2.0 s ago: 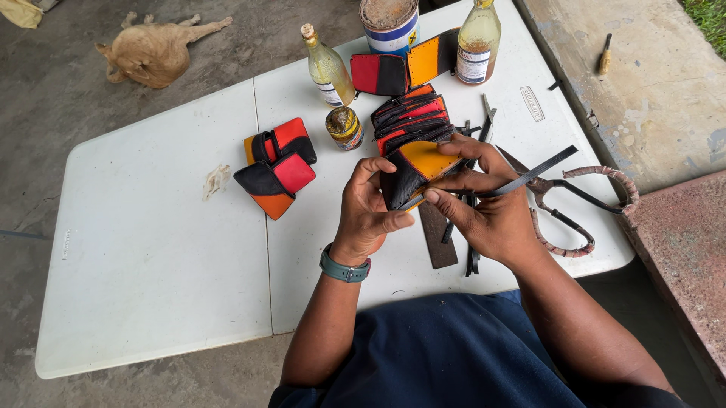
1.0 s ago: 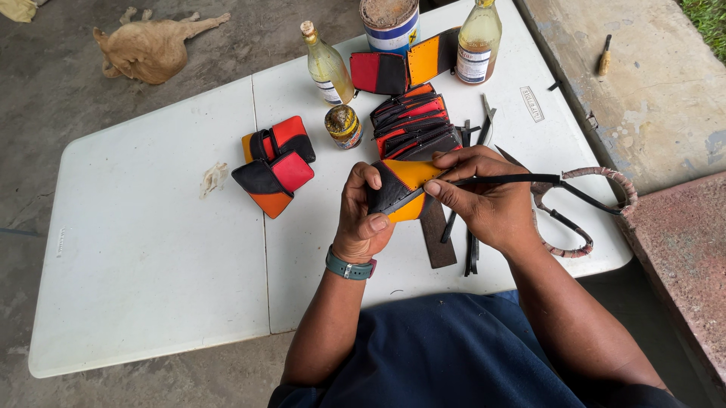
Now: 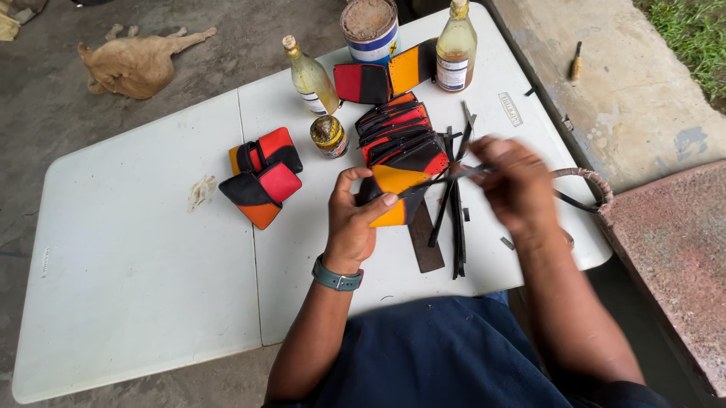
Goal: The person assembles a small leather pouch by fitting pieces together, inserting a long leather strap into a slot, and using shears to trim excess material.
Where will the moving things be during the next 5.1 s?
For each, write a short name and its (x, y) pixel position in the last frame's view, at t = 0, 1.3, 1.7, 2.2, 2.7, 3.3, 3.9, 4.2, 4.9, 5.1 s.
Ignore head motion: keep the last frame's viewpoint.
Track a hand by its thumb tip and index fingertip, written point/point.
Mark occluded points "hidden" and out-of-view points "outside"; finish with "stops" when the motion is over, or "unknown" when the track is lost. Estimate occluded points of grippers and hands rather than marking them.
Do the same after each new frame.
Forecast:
yellow and black leather pouch: (392, 194) (386, 197) (414, 164) (399, 188) (402, 194) (403, 195) (402, 197) (402, 197) (407, 226) (441, 232)
long black leather strap: (437, 180) (435, 178) (444, 170) (405, 185) (406, 202) (408, 208) (407, 211) (407, 211) hidden hidden
left hand: (391, 198)/(371, 171) (382, 207)/(361, 178) (408, 196)/(394, 160) (398, 202)/(381, 190) (402, 216)/(385, 202) (397, 211)/(387, 204) (392, 210)/(385, 207) (392, 211)/(385, 208) (412, 263)/(405, 193) (427, 268)/(435, 200)
right hand: (498, 150)/(488, 150) (431, 177)/(429, 169) (431, 175)/(433, 167) (425, 188)/(424, 186) (426, 198)/(429, 195) (425, 198)/(426, 197) (423, 201)/(425, 199) (418, 201)/(423, 200) (419, 248)/(407, 188) (439, 237)/(434, 170)

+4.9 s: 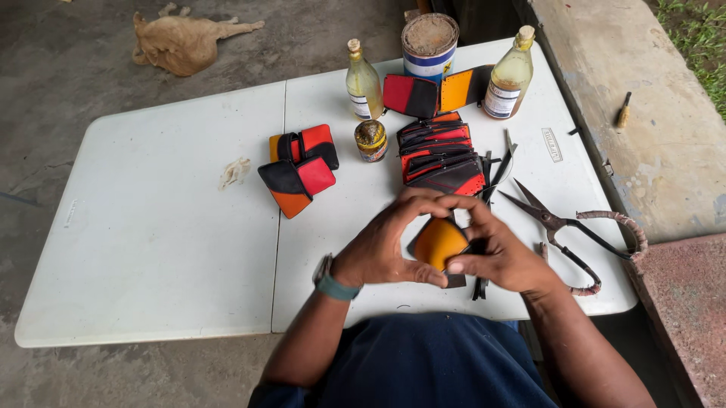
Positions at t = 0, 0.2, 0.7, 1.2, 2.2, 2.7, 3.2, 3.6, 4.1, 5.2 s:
yellow and black leather pouch: (440, 244) (470, 254) (464, 240) (445, 230) (438, 219) (438, 221) (463, 223) (457, 233) (455, 221) (447, 195)
large shears with wrapped handles: (566, 235) (566, 235) (566, 235) (566, 235) (566, 244) (537, 237) (555, 249) (568, 249) (551, 240) (561, 239)
left hand: (444, 281)/(445, 211) (456, 288)/(468, 222) (477, 275)/(472, 211) (456, 264)/(443, 210) (438, 257)/(434, 207) (431, 261)/(438, 210) (451, 264)/(464, 212) (449, 266)/(460, 215) (459, 223)/(466, 218) (438, 192)/(461, 177)
right hand: (449, 267)/(443, 206) (466, 259)/(468, 193) (477, 220)/(477, 209) (564, 233)/(570, 196) (545, 261)/(559, 227) (543, 255)/(537, 216) (552, 264)/(552, 230) (562, 259)/(567, 239) (539, 240)/(557, 203) (465, 187)/(448, 168)

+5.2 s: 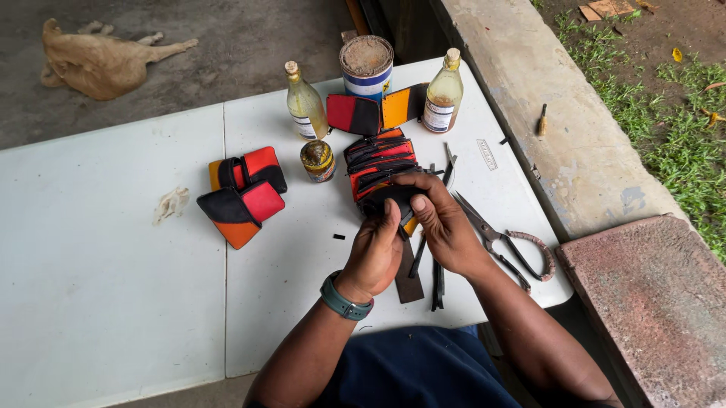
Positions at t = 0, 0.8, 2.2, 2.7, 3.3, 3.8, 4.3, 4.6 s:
yellow and black leather pouch: (399, 207) (392, 220) (385, 206) (380, 222) (381, 256) (387, 253) (381, 251) (377, 247)
left hand: (391, 205)/(411, 188) (426, 242)/(423, 215) (346, 238)/(387, 208) (370, 255)/(408, 221) (355, 252)/(397, 242) (363, 235)/(403, 233) (355, 229)/(389, 223) (356, 233)/(381, 226)
right hand: (416, 199)/(399, 181) (436, 194)/(406, 172) (391, 234)/(395, 182) (432, 216)/(411, 192) (429, 220)/(390, 213) (428, 221)/(393, 217) (416, 220)/(390, 214) (410, 224)/(388, 214)

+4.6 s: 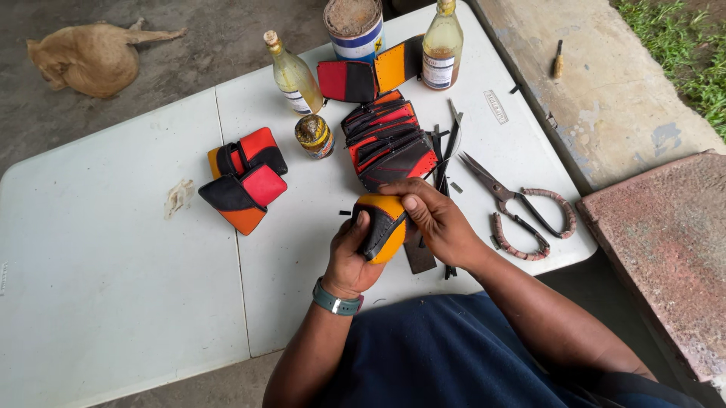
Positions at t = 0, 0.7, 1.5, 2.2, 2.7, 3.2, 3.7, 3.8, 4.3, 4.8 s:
yellow and black leather pouch: (380, 227) (384, 226) (380, 212) (379, 212) (373, 206) (377, 207) (378, 213) (380, 213) (387, 211) (384, 200)
left hand: (358, 214)/(384, 204) (380, 263)/(395, 210) (394, 243)/(397, 211) (386, 240)/(395, 200) (381, 231)/(383, 206) (385, 238)/(390, 196) (383, 243)/(390, 211) (382, 243)/(389, 212) (395, 229)/(401, 198) (399, 209)/(406, 194)
right hand: (410, 199)/(388, 191) (416, 199)/(392, 189) (407, 197)/(393, 179) (408, 200)/(389, 169) (401, 201)/(376, 176) (407, 201)/(379, 179) (410, 202)/(376, 182) (402, 206)/(374, 182) (419, 205)/(383, 176) (416, 195)/(390, 176)

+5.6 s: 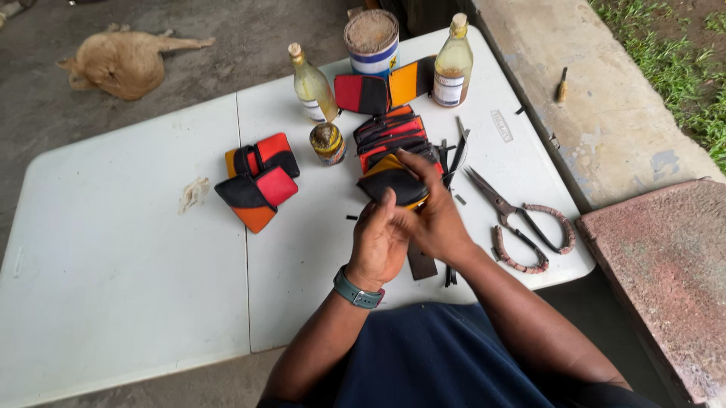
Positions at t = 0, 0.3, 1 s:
yellow and black leather pouch: (392, 182) (388, 196) (390, 201)
left hand: (384, 198)/(414, 192) (385, 228)/(396, 192) (400, 231)/(403, 212)
right hand: (382, 214)/(405, 153) (418, 223)/(407, 172) (421, 250)/(397, 196)

